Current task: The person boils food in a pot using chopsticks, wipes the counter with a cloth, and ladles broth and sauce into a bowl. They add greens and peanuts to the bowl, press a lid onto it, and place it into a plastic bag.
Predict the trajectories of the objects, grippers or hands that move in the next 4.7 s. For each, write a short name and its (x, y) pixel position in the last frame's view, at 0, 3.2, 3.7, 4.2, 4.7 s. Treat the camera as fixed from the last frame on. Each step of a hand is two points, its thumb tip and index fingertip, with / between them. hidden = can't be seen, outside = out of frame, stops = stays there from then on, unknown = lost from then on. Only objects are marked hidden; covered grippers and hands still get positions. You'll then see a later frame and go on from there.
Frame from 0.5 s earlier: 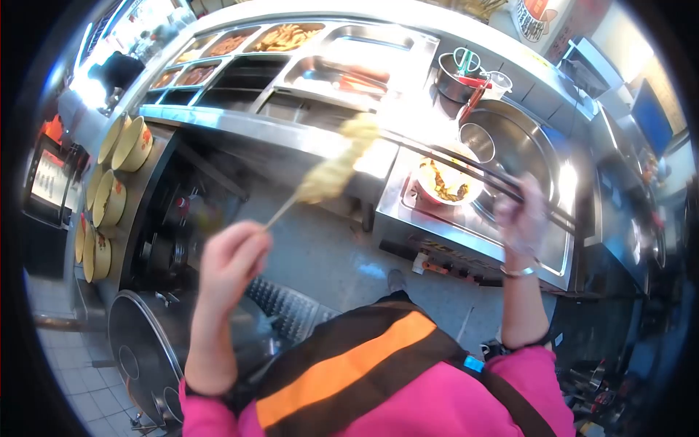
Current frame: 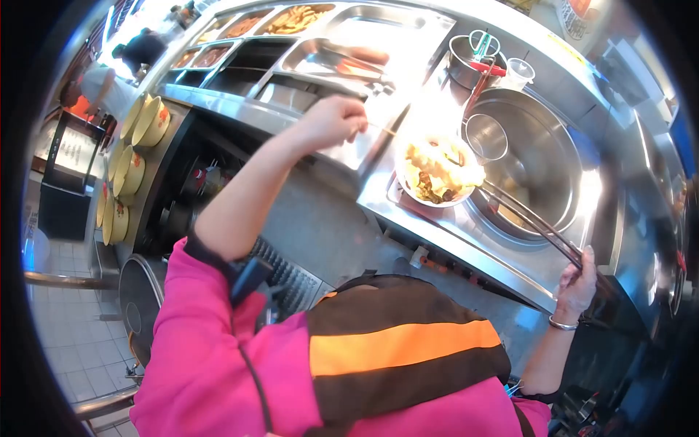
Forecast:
long dark chopsticks: (537, 225) (217, 407) hidden hidden hidden
left hand: (365, 121)/(362, 132) (257, 361)/(253, 355) (261, 298)/(265, 293) (401, 197)/(400, 191) (420, 199)/(414, 177)
right hand: (590, 250)/(577, 257) (214, 402)/(214, 403) (223, 335)/(225, 332) (459, 276)/(448, 276) (515, 280)/(505, 277)

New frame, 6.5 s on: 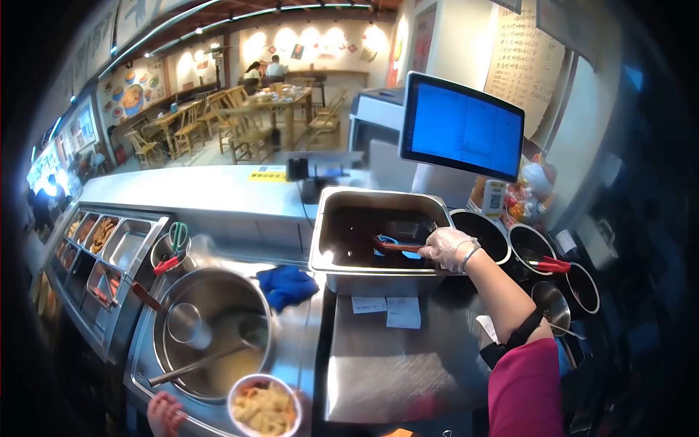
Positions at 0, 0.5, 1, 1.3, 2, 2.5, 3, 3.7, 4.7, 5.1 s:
long steel ladle: (210, 358) (210, 358) (210, 358) (210, 358) (210, 358) (213, 364) (225, 368) (225, 356) (203, 385) (187, 400)
reddish wooden sauce ladle: (402, 247) (389, 240) (388, 239) (390, 240) (386, 251) (381, 257) (372, 235) (372, 231) (277, 289) (238, 312)
left hand: (169, 405)/(164, 394) (167, 387)/(160, 385) (158, 382)/(155, 385) (159, 382)/(155, 383) (145, 378)/(138, 379) (159, 390)/(153, 387) (190, 398)/(193, 396) (210, 364)/(219, 375) (183, 419)/(188, 418) outside
right hand: (424, 251)/(435, 252) (429, 247)/(428, 243) (428, 245)/(425, 234) (431, 245)/(431, 239) (431, 258)/(429, 253) (427, 262)/(422, 263) (414, 252)/(414, 254) (409, 254)/(412, 253) (409, 282)/(406, 278) (290, 336)/(292, 333)

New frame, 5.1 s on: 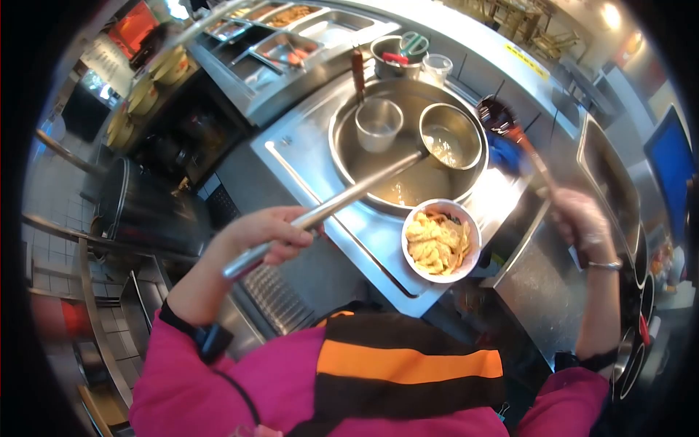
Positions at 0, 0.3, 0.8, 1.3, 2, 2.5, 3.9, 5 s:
long steel ladle: (366, 186) (360, 197) (370, 200) (365, 201) (373, 200) (393, 191) (358, 194) (360, 194)
reddish wooden sauce ladle: (522, 142) (466, 143) (444, 159) (446, 167) (471, 166) (628, 160) hidden hidden
left hand: (309, 238)/(324, 230) (295, 270)/(311, 256) (303, 272)/(312, 260) (302, 267)/(312, 258) (312, 273)/(324, 262) (343, 294)/(354, 277) (239, 298)/(252, 271) (236, 284)/(249, 254)
right hand: (560, 196)/(551, 194) (509, 171)/(510, 170) (479, 192)/(478, 193) (487, 192)/(491, 198) (511, 202)/(508, 193) (633, 211)/(630, 209) (319, 222)/(305, 216) (308, 244)/(300, 242)

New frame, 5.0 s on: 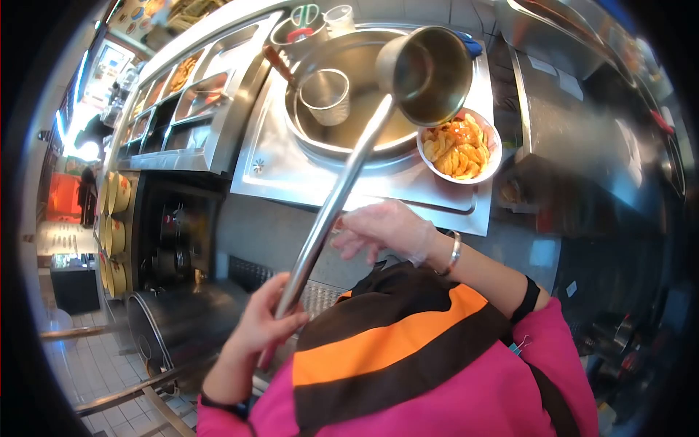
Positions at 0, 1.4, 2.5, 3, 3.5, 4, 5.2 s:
long steel ladle: (358, 158) (355, 128) (380, 154) (385, 160) (387, 157) (349, 161) (374, 112)
left hand: (308, 315)/(301, 278) (315, 196)/(333, 188) (294, 338)/(292, 279) (311, 344)/(296, 283) (306, 338)/(290, 281) (282, 293)/(299, 251) (402, 176)/(400, 139)
right hand: (351, 221)/(340, 229) (426, 183)/(410, 193) (349, 182)/(327, 203) (354, 185)/(330, 209) (360, 184)/(336, 210) (378, 220)/(367, 235) (478, 167)/(484, 121)

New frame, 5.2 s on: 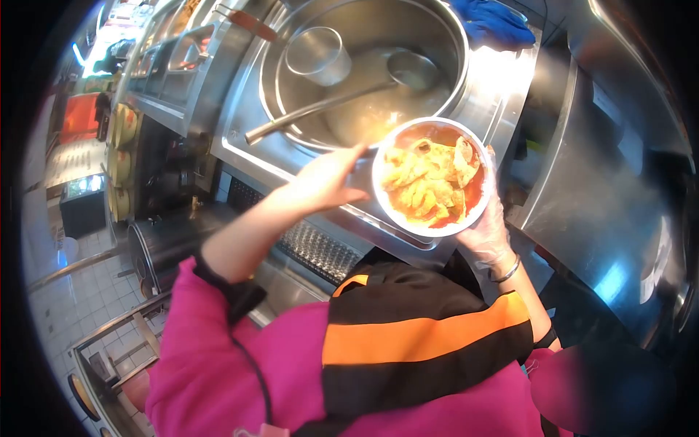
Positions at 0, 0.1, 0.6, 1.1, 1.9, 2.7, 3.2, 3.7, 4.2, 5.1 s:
red paper bowl with white rim: (433, 177) (434, 178) (434, 190) (598, 272) (664, 242) (662, 205) (671, 223) (669, 224) (670, 229) (670, 230)
bunch of white paper receipts: (658, 259) (658, 259) (658, 259) (658, 259) (670, 245) (617, 365) (622, 308) hidden hidden hidden
left hand: (357, 192)/(366, 146) (374, 205)/(382, 154) (407, 236)/(411, 162) (563, 333)/(600, 242) (652, 278)/(667, 218) (658, 249)/(668, 209) (660, 270)/(663, 252) (664, 272)/(673, 243) (660, 275)/(672, 241) (664, 274)/(671, 236)
right hand: (444, 218)/(484, 156) (442, 223)/(481, 155) (474, 261)/(483, 170) (581, 348)/(635, 273) (656, 252)/(670, 237) (621, 371)/(623, 366) (624, 314)/(623, 311) (658, 336)/(657, 333) unknown

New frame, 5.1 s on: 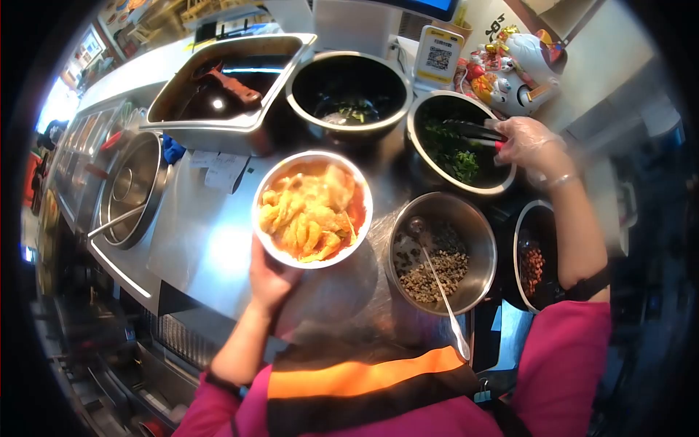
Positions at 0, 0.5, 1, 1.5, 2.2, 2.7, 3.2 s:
red-handled tongs: (478, 133) (467, 139) (491, 133) (369, 191) (481, 171) stops
left hand: (312, 261)/(272, 214) (312, 260)/(277, 213) (310, 261)/(273, 215) (296, 262)/(264, 216) (288, 255)/(271, 221) stops
right hand: (504, 164)/(496, 132) (491, 166)/(483, 140) (511, 165)/(502, 131) (405, 236)/(390, 189) (478, 175)/(491, 170) (527, 275)/(530, 272) (532, 274)/(531, 273)

